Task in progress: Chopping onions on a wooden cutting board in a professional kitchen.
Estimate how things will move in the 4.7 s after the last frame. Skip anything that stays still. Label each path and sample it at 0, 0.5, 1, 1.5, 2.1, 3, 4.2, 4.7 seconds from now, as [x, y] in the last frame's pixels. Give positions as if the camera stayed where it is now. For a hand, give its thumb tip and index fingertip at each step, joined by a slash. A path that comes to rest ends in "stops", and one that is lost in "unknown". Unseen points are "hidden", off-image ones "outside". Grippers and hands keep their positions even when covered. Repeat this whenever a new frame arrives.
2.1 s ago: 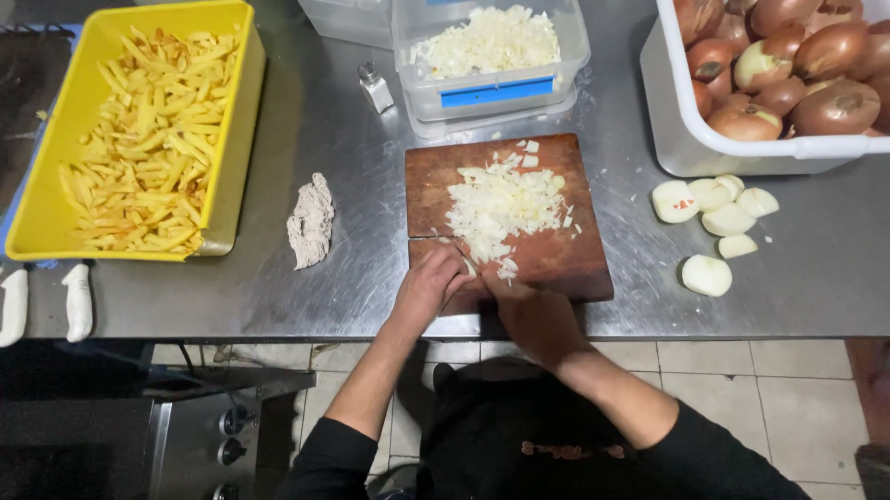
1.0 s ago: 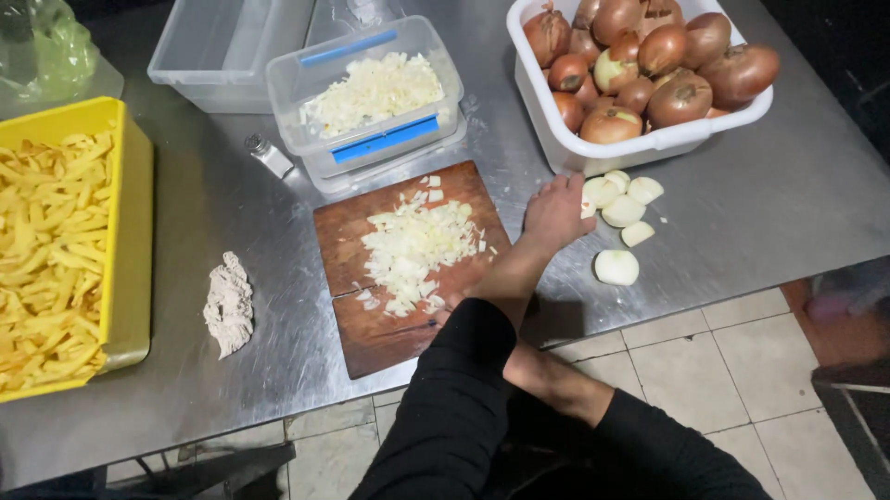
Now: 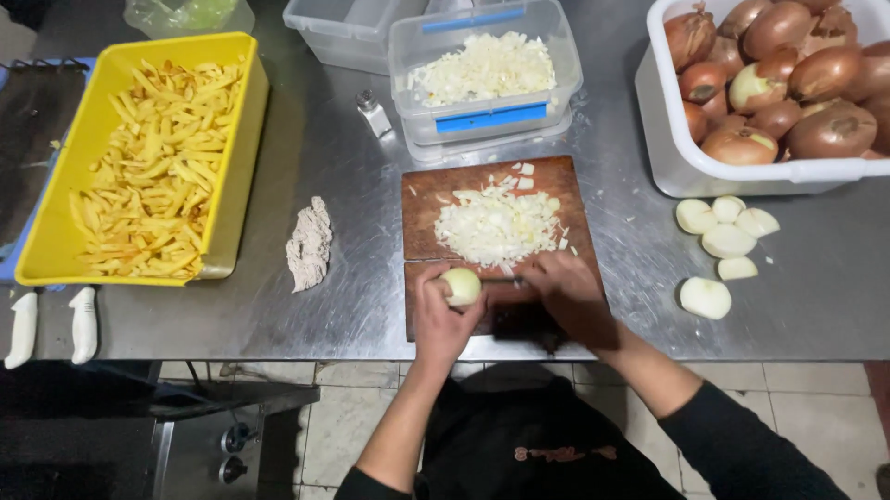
small kitchen knife: [506, 281] [499, 278] [495, 281] [487, 280] [474, 289] [487, 317] [492, 294] [487, 290]
peeled onion half: [460, 286] [481, 285] [477, 286] [474, 279] [469, 272] [470, 278] [466, 283] [460, 285]
left hand: [480, 288]/[445, 285] [466, 294]/[483, 273] [460, 296]/[474, 281] [454, 293]/[467, 282] [453, 294]/[461, 285] [449, 297]/[462, 285] [477, 290]/[466, 271] [474, 293]/[462, 269]
right hand: [530, 295]/[525, 279] [523, 302]/[508, 281] [521, 302]/[504, 277] [511, 306]/[499, 287] [508, 316]/[486, 291] [526, 350]/[506, 318] [525, 318]/[502, 291] [522, 324]/[502, 294]

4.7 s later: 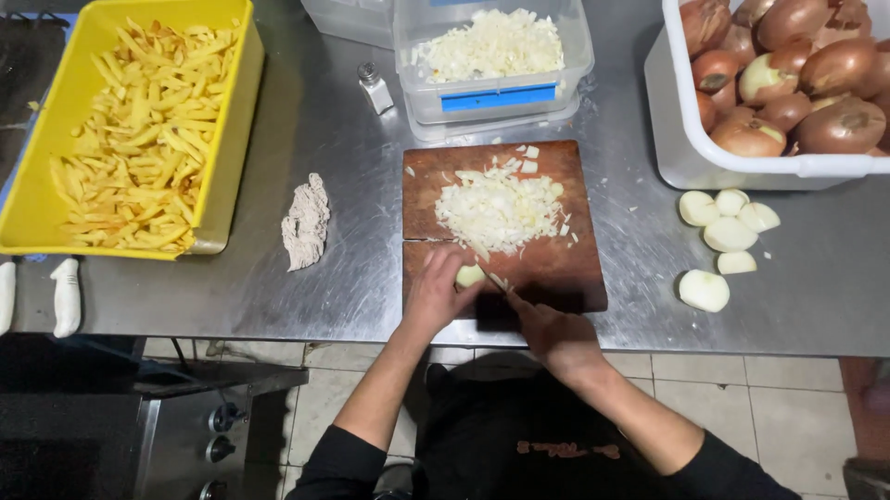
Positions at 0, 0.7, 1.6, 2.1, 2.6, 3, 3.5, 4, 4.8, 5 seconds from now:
small kitchen knife: [494, 281] [478, 254] [491, 286] [491, 283] [482, 267] [488, 274] [474, 269] [482, 283] [475, 271] [466, 279]
left hand: [481, 283]/[470, 259] [479, 288]/[468, 266] [475, 290]/[463, 268] [474, 288]/[461, 268] [475, 289]/[462, 271] [476, 289]/[463, 273] [471, 287]/[459, 274] [466, 285]/[458, 271] stops
right hand: [529, 316]/[509, 285] [510, 292]/[496, 265] [521, 322]/[499, 292] [522, 320]/[498, 289] [510, 313]/[492, 281] [503, 297]/[490, 280] [506, 296]/[492, 275] [511, 306]/[489, 282] [504, 303]/[486, 276] [501, 314]/[484, 287]

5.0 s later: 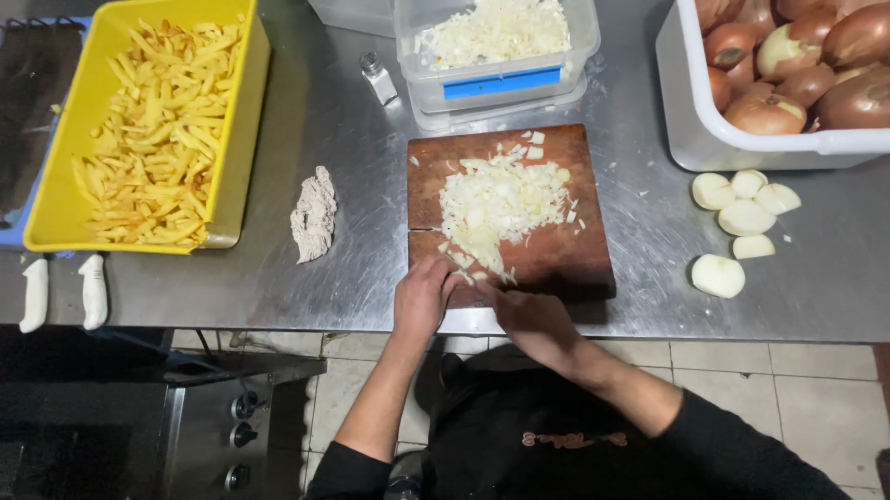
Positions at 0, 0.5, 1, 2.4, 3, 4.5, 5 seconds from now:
small kitchen knife: [466, 275] [463, 280] hidden [479, 263] [473, 280] [460, 283] [456, 282]
peeled onion half: [718, 275] [718, 275] [718, 275] [459, 285] stops
left hand: [460, 280]/[451, 271] [461, 283]/[453, 278] [481, 223]/[478, 215] [466, 301]/[443, 289] [445, 306]/[460, 279] [452, 307]/[447, 297] [441, 304]/[446, 296]
right hand: [501, 309]/[484, 283] [496, 307]/[483, 285] [513, 279]/[518, 270] [503, 285]/[505, 269] [501, 308]/[490, 284] [486, 316]/[473, 291] [489, 319]/[470, 297]

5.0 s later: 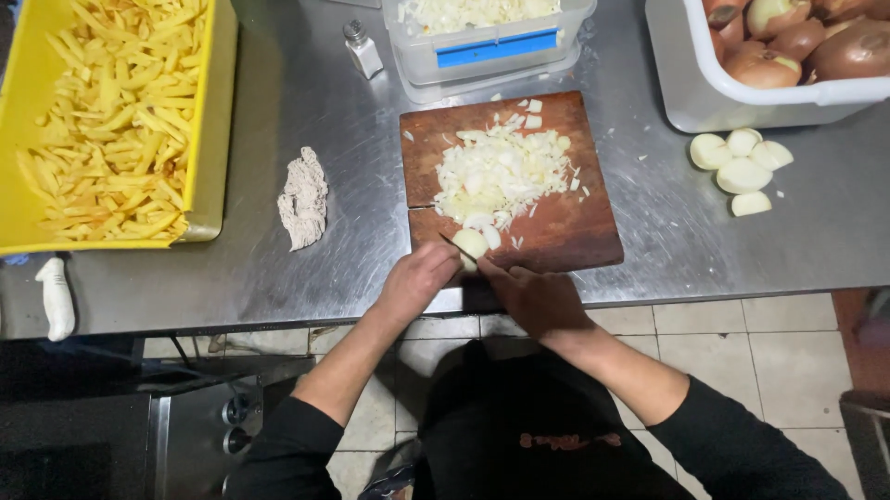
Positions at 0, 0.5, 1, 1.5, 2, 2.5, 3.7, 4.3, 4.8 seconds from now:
small kitchen knife: [464, 253] [484, 241] [569, 249] [561, 247] [528, 266] [504, 253] [499, 248] [493, 254] [511, 239]
peeled onion half: [469, 249] [471, 245] [466, 254] [458, 255] [449, 257] [439, 258] stops
left hand: [452, 276]/[456, 267] [443, 274]/[456, 262] [453, 263]/[469, 244] [484, 238]/[489, 232] [482, 259]/[499, 232] [486, 255]/[497, 239] [492, 259]/[486, 246] [477, 252]/[479, 245] [420, 284]/[448, 240]
right hand: [501, 288]/[480, 267] [517, 292]/[506, 258] [585, 296]/[594, 263] [576, 292]/[582, 262] [573, 306]/[554, 269] [536, 290]/[511, 252] [527, 286]/[512, 252] [526, 281]/[509, 252] [539, 276]/[527, 247]

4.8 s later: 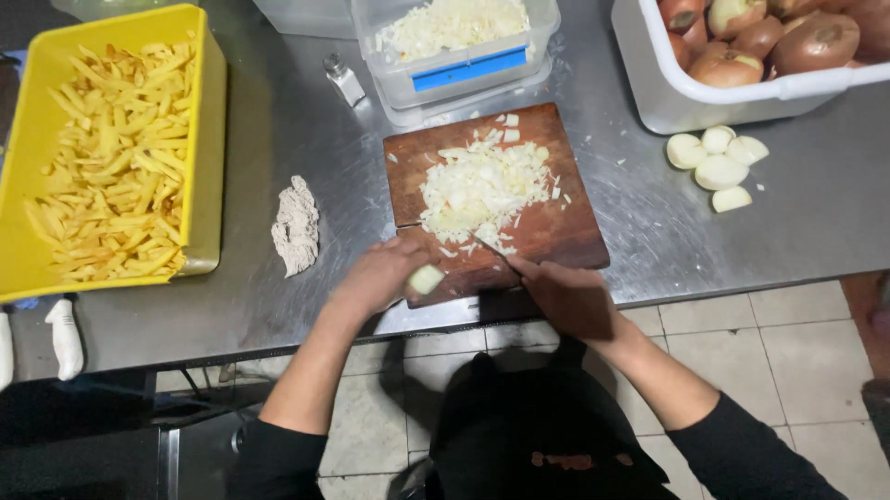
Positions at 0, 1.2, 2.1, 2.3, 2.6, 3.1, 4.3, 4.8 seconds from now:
small kitchen knife: [495, 251] [468, 260] [459, 249] [450, 256] [458, 249] [459, 253] [443, 267] [443, 268]
peeled onion half: [424, 279] [447, 266] [439, 264] [435, 268] [438, 267] [436, 269] [431, 273] [431, 275]
left hand: [411, 301]/[436, 256] [465, 277]/[448, 255] [455, 274]/[441, 256] [453, 274]/[441, 257] [456, 275]/[441, 259] [454, 279]/[441, 262] [443, 280]/[431, 263] [441, 278]/[428, 263]
right hand: [525, 285]/[511, 258] [490, 278]/[472, 255] [493, 279]/[477, 259] [478, 283]/[462, 262] [491, 283]/[475, 261] [491, 283]/[474, 260] [474, 300]/[452, 272] [473, 299]/[455, 274]

